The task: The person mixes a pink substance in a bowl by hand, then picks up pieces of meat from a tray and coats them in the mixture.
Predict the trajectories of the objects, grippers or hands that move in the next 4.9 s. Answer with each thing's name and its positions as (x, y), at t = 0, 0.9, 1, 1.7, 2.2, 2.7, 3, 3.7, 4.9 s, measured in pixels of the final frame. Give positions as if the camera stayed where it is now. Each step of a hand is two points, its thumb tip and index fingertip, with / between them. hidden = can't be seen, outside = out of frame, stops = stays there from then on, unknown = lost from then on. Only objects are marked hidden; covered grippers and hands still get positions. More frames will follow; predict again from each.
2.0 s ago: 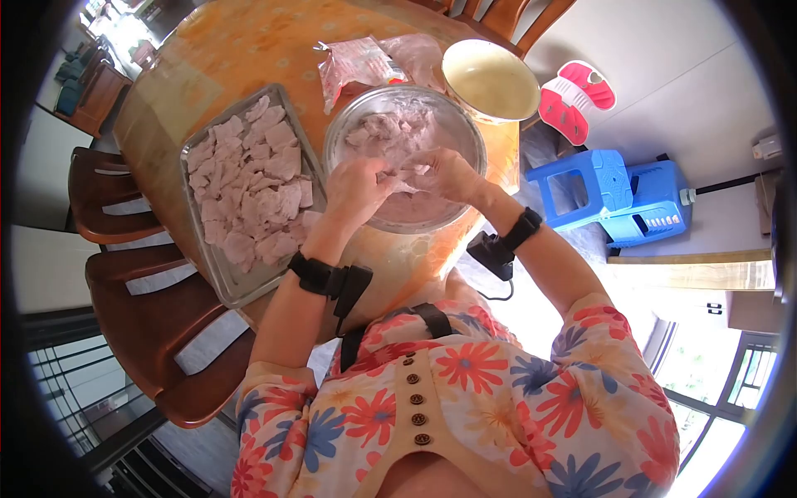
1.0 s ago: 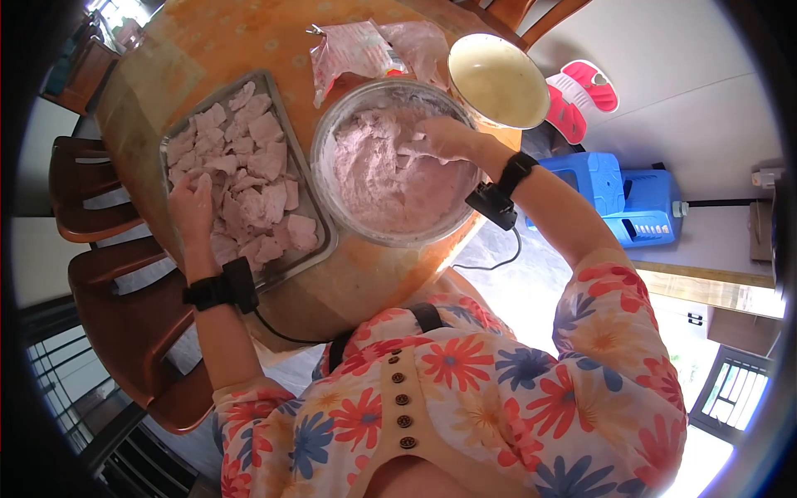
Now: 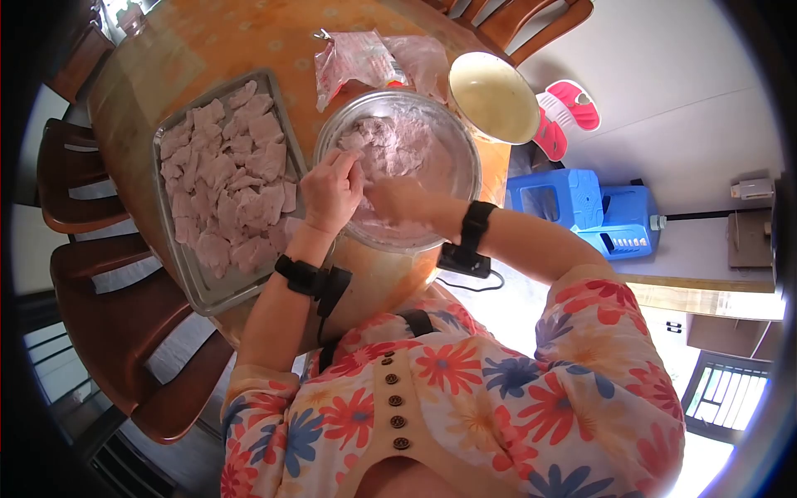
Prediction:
starch-coated meat slice: (396, 149) hidden hidden hidden hidden hidden hidden hidden (407, 169)
left hand: (355, 163)/(361, 156) (352, 163)/(360, 155) (353, 163)/(360, 155) (344, 155)/(350, 146) (344, 157)/(348, 145) (348, 159)/(355, 149) (348, 161)/(358, 150) stops
right hand: (371, 207)/(374, 194) (390, 159)/(378, 141) (390, 155)/(379, 137) (366, 174)/(361, 169) (421, 216)/(414, 207) (421, 193)/(422, 171) (392, 161)/(402, 160) (396, 159)/(406, 154) (399, 165)/(398, 157)

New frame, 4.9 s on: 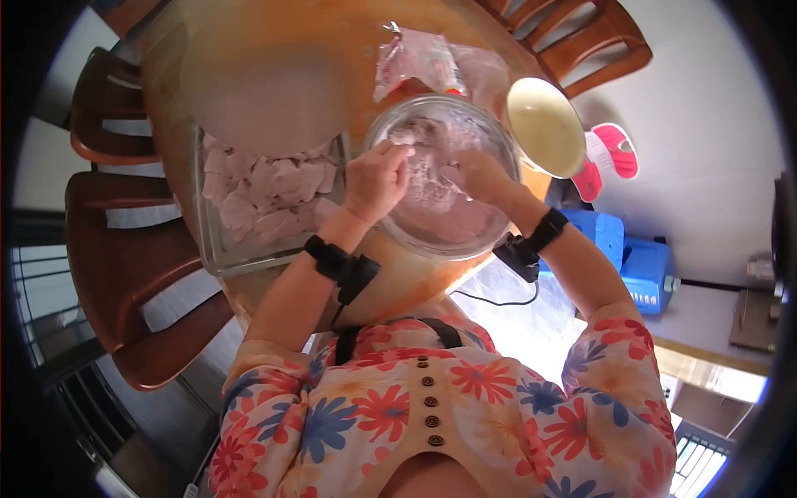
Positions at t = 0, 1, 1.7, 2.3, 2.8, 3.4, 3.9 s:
starch-coated meat slice: (451, 178) (436, 175) (364, 154) (245, 140) (262, 133) stops
left hand: (404, 160)/(410, 154) (419, 170)/(421, 160) (366, 159)/(363, 156) (251, 146)/(245, 138) (408, 169)/(417, 163) stops
right hand: (443, 172)/(444, 164) (447, 178)/(440, 168) (428, 139)/(436, 111) (458, 164)/(464, 152) (434, 189)/(442, 176) (446, 219)/(467, 208) (443, 176)/(448, 167)

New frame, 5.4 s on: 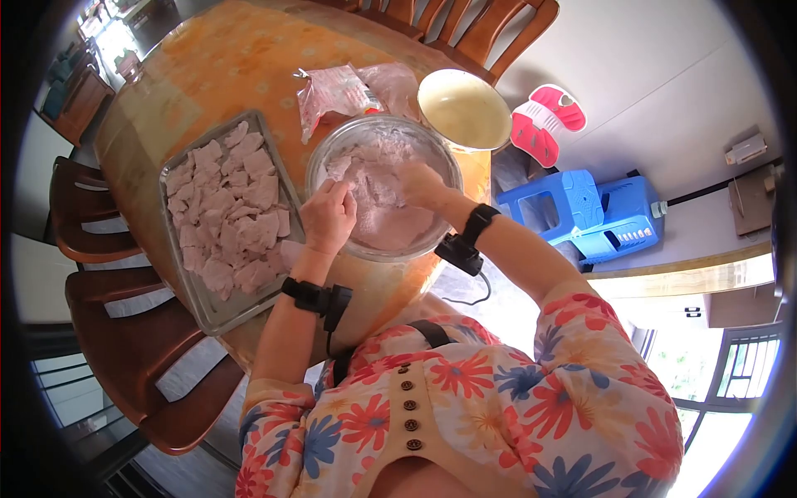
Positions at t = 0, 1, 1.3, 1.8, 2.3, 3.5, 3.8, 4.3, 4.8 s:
starch-coated meat slice: hidden hidden hidden (395, 195) hidden (383, 176) (381, 183) (373, 175) (344, 171)
right hand: (386, 178)/(377, 170) (373, 188)/(375, 190) (370, 181)/(373, 170) (383, 179)/(382, 179) (375, 195)/(367, 190) (371, 223)/(364, 212) (386, 197)/(378, 186) (392, 170)/(389, 162) (373, 165)/(369, 152)

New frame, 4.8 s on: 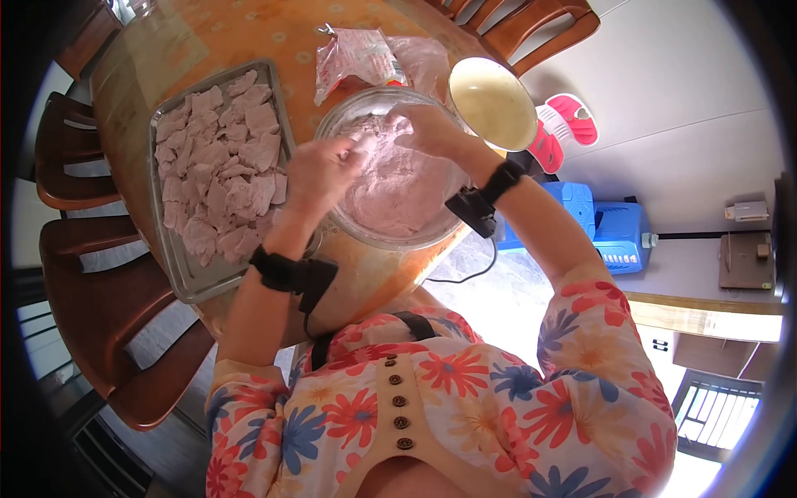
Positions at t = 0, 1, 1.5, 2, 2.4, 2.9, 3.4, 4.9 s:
starch-coated meat slice: (362, 147) (218, 147) stops
starch-coated meat slice: hidden hidden (393, 151) (389, 159) (385, 166) (398, 154) (395, 143) (387, 170)
right hand: (391, 144)/(388, 128) (378, 164)/(381, 154) (386, 156)/(390, 153) (381, 170)/(368, 156) (386, 174)/(386, 154) (418, 175)/(423, 163) (394, 142)/(386, 137) (394, 173)/(392, 160)

